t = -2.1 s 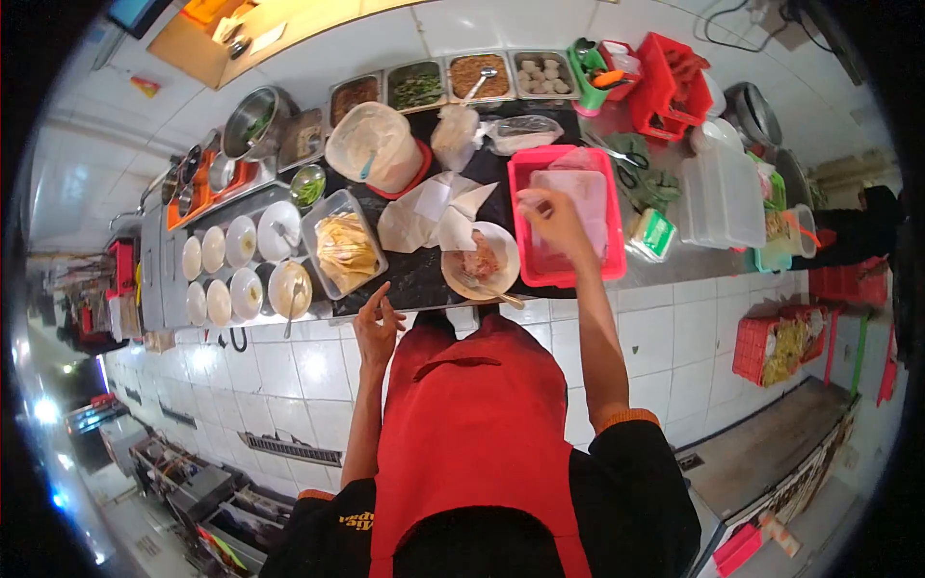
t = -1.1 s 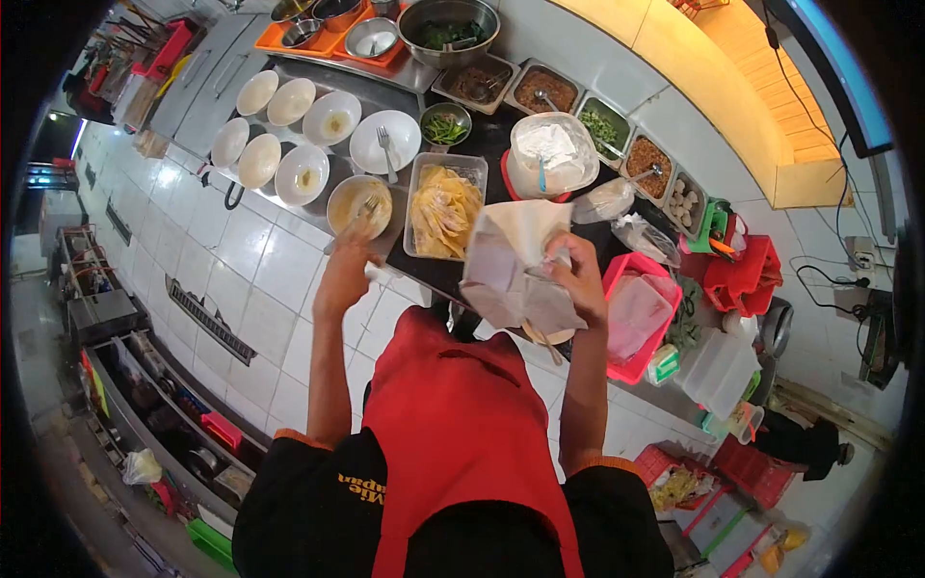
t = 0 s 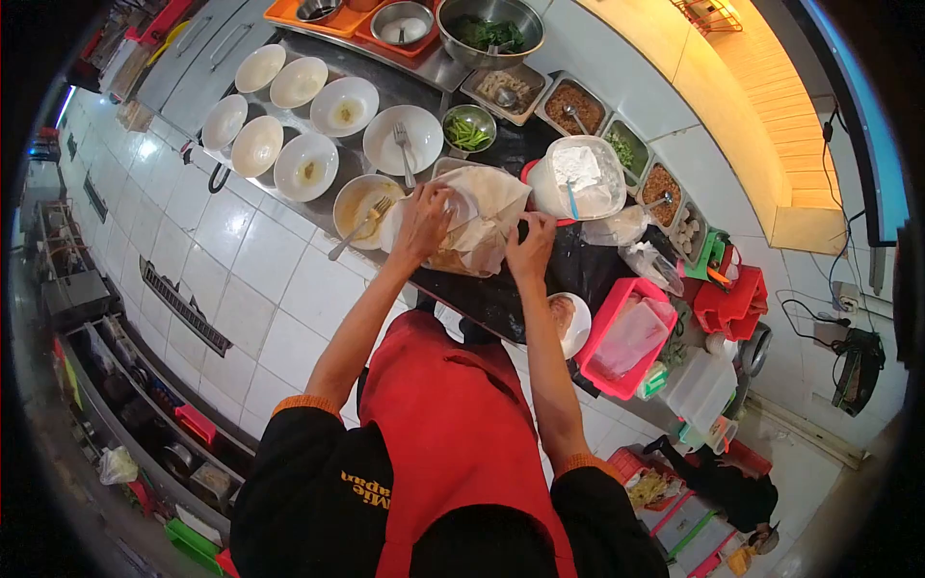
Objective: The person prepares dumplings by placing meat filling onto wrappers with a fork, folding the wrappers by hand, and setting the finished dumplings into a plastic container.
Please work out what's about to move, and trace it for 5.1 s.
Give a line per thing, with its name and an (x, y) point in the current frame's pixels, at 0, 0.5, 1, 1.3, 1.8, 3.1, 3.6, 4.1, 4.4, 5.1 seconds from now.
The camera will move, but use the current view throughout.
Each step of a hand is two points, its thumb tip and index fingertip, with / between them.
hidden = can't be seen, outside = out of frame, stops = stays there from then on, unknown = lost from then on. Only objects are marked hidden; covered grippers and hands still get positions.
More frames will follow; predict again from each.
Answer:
clear plastic container of dumpling wrappers: (455, 238) (455, 238) (470, 206) (476, 217) (467, 222) (467, 222) (465, 226) (529, 276) (618, 330) (690, 353)
translucent plastic lid: (629, 340) (629, 340) (629, 340) (629, 340) (644, 343) (470, 217) (466, 207) (523, 266) (613, 320) (689, 350)
left hand: (450, 209)/(451, 192) (462, 213)/(454, 189) (472, 238)/(449, 213) (477, 242)/(457, 210) (424, 224)/(424, 210) (438, 221)/(430, 204) (431, 221)/(427, 203) (477, 268)/(478, 255) (594, 319)/(591, 310) (693, 346)/(688, 334)
right hand: (513, 226)/(521, 214) (476, 215)/(493, 195) (487, 232)/(506, 211) (611, 314)/(618, 308) (671, 349)/(674, 339) (480, 272)/(485, 265) (484, 237)/(485, 250) (554, 308)/(554, 304) (627, 360)/(624, 359) (697, 378)/(688, 370)

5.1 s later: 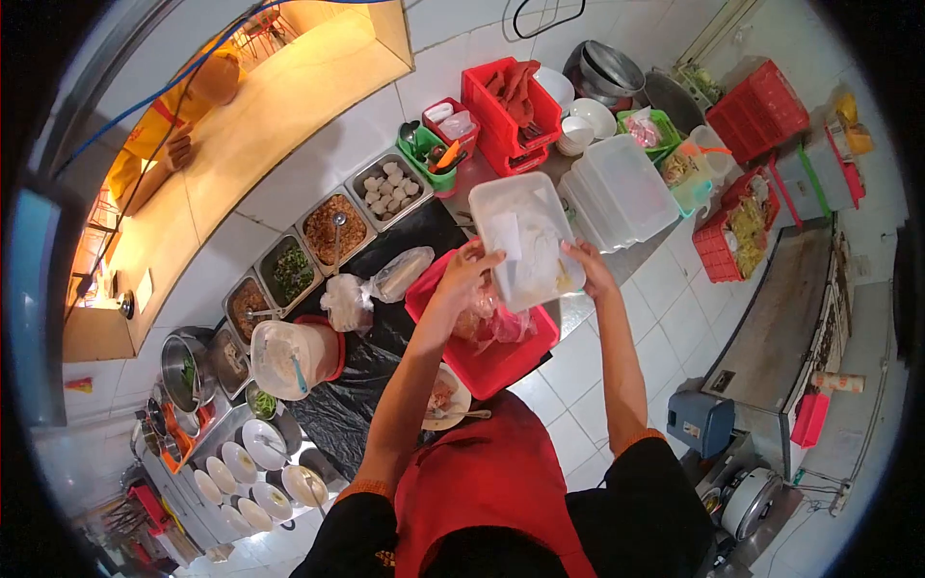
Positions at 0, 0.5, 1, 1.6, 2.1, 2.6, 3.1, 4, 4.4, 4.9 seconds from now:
clear plastic container of dumpling wrappers: (526, 243) (524, 217) stops
translucent plastic lid: (525, 238) (524, 214) stops
clear rectangular plastic container: (626, 189) (626, 189) (626, 189) (631, 178) (383, 431) (358, 439) (359, 438) (367, 417) (305, 447) (339, 434)
translucent plastic lid: (630, 186) (630, 186) (630, 186) (631, 175) (369, 441) (345, 452) (342, 458) (362, 426) (336, 452) (291, 493)
left hand: (502, 254)/(495, 245) (508, 231)/(497, 220) (509, 228)/(483, 209) (440, 357)/(440, 349) (341, 466)/(345, 457) (346, 476)/(340, 475) (353, 471)/(330, 472) (361, 457)/(363, 455) (307, 494)/(306, 485) (339, 476)/(339, 468)
right hand: (564, 244)/(560, 237) (555, 208)/(550, 205) (659, 217)/(660, 224) (686, 213)/(688, 210) (377, 394)/(377, 384) (353, 417)/(348, 403) (363, 419)/(360, 393) (433, 344)/(430, 343) (384, 386)/(384, 384) (318, 387)/(319, 380)

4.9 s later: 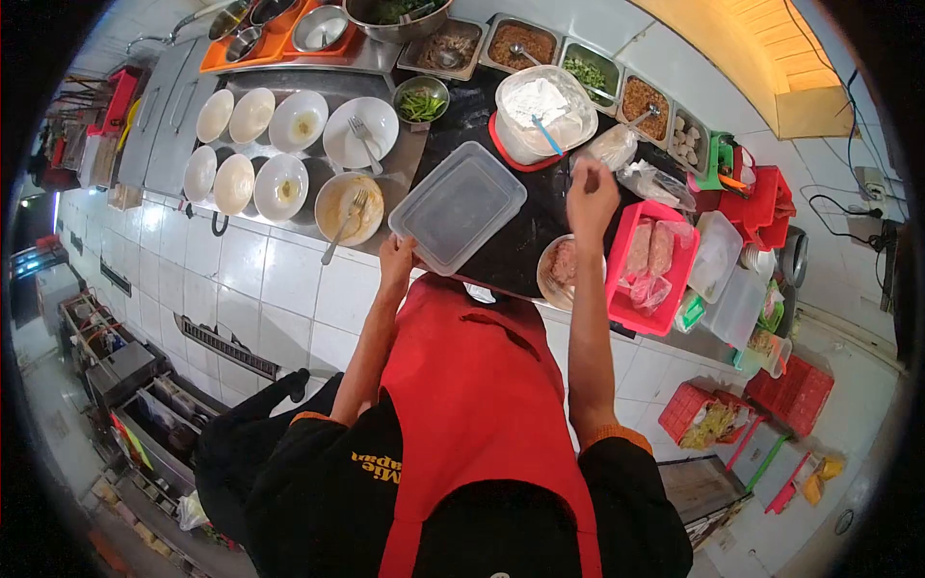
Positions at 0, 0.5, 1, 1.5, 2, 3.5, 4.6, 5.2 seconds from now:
clear rectangular plastic container: (457, 207) (467, 207) (467, 200) (467, 201) (515, 243) (663, 301) (454, 214) (456, 216)
blue-handled spoon: (546, 134) (554, 124) (505, 186) (480, 209) (614, 247) (746, 328) (553, 160) (451, 234)
left hand: (413, 237)/(415, 231) (432, 241)/(428, 247) (433, 223)/(419, 231) (429, 225)/(420, 235) (457, 234)/(442, 237) (639, 305)/(647, 308) (405, 240)/(394, 252) (409, 239)/(398, 249)
right hand: (571, 167)/(574, 164) (558, 127)/(567, 120) (531, 191)/(528, 188) (499, 206)/(501, 205) (650, 270)/(640, 264) (749, 371)/(743, 359) (591, 166)/(573, 170) (479, 222)/(470, 225)

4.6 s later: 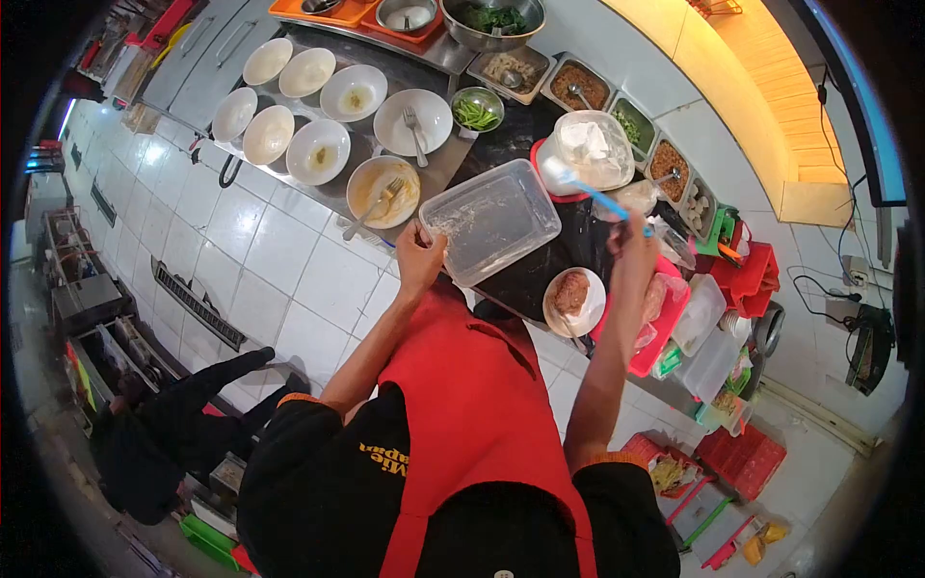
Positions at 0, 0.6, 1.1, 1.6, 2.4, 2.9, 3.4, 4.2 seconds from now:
clear rectangular plastic container: (490, 223) (495, 224) (463, 207) (469, 211) (476, 213) (470, 199) (473, 211) (480, 217)
blue-handled spoon: (598, 197) (488, 239) (599, 195) (609, 163) (527, 214) (585, 191) (607, 163) (534, 229)
left hand: (441, 235)/(427, 243) (447, 234)/(436, 240) (420, 217)/(408, 224) (418, 220)/(408, 230) (435, 219)/(420, 227) (418, 213)/(408, 222) (418, 226)/(409, 235) (437, 228)/(423, 240)
right hand: (630, 210)/(614, 209) (519, 235)/(508, 236) (622, 206)/(611, 203) (633, 163)/(621, 166) (540, 221)/(541, 218) (613, 199)/(605, 195) (624, 165)/(619, 166) (538, 229)/(540, 227)

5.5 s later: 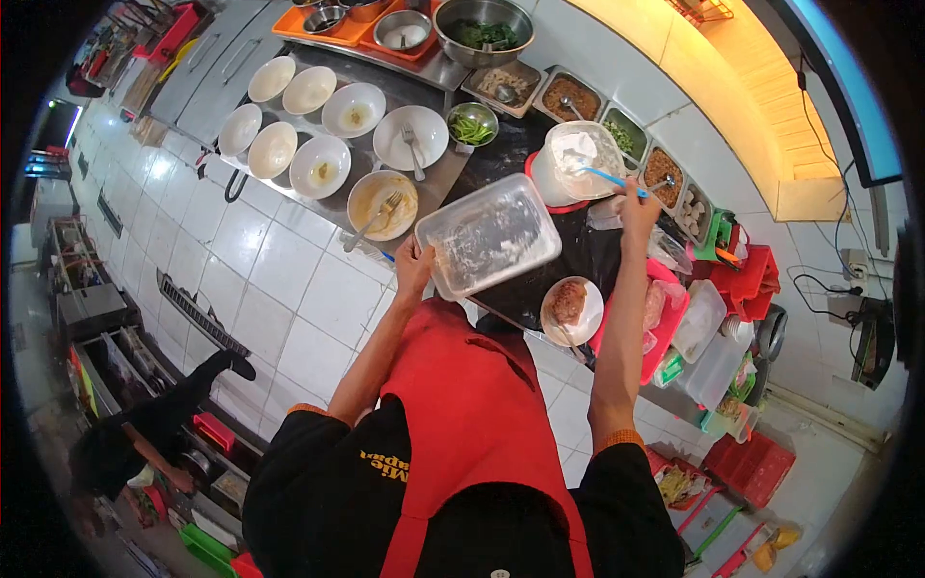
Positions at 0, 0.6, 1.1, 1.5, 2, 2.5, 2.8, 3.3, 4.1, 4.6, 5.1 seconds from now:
clear rectangular plastic container: (487, 237) (499, 246) (490, 241) (480, 222) (493, 242) (487, 243) (496, 243) (510, 241) stops
blue-handled spoon: (607, 178) (534, 229) (546, 247) (567, 229) (590, 183) stops
left hand: (429, 246)/(432, 245) (446, 246)/(437, 253) (443, 243)/(434, 253) (441, 239)/(431, 251) (444, 253)/(425, 258) (688, 421)/(696, 407) (700, 503)/(705, 494) (561, 395)/(589, 364) (565, 244)/(767, 189) (611, 294)/(766, 249) (675, 321)/(800, 266)
right hand: (628, 179)/(620, 185) (547, 231)/(539, 233) (562, 248)/(556, 246) (591, 234)/(583, 230) (612, 224)/(603, 220) (430, 286)/(447, 279) (436, 279)/(450, 273) (480, 305)/(479, 299) (486, 316)/(488, 309) (495, 311)/(497, 303) (487, 313)/(483, 303)

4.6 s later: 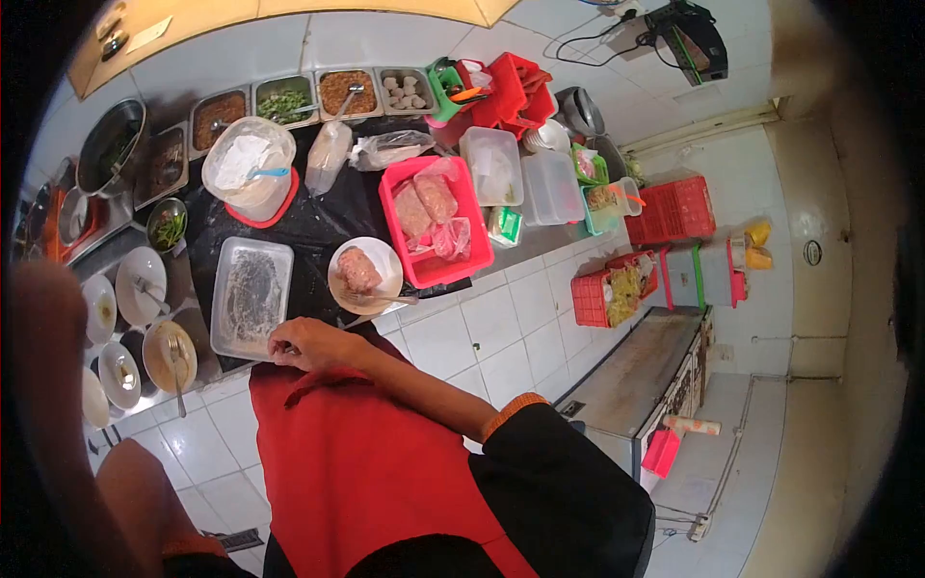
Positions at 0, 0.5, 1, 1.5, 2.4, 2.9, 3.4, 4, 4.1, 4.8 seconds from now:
left hand: (119, 427)/(40, 301) (123, 425)/(38, 254) (389, 433)/(391, 339) (578, 341)/(598, 299) (350, 313)/(381, 251) unknown
right hand: (280, 362)/(277, 353) (279, 368)/(271, 363) (506, 274)/(490, 252) (588, 241)/(571, 220) (441, 180)/(436, 158) unknown

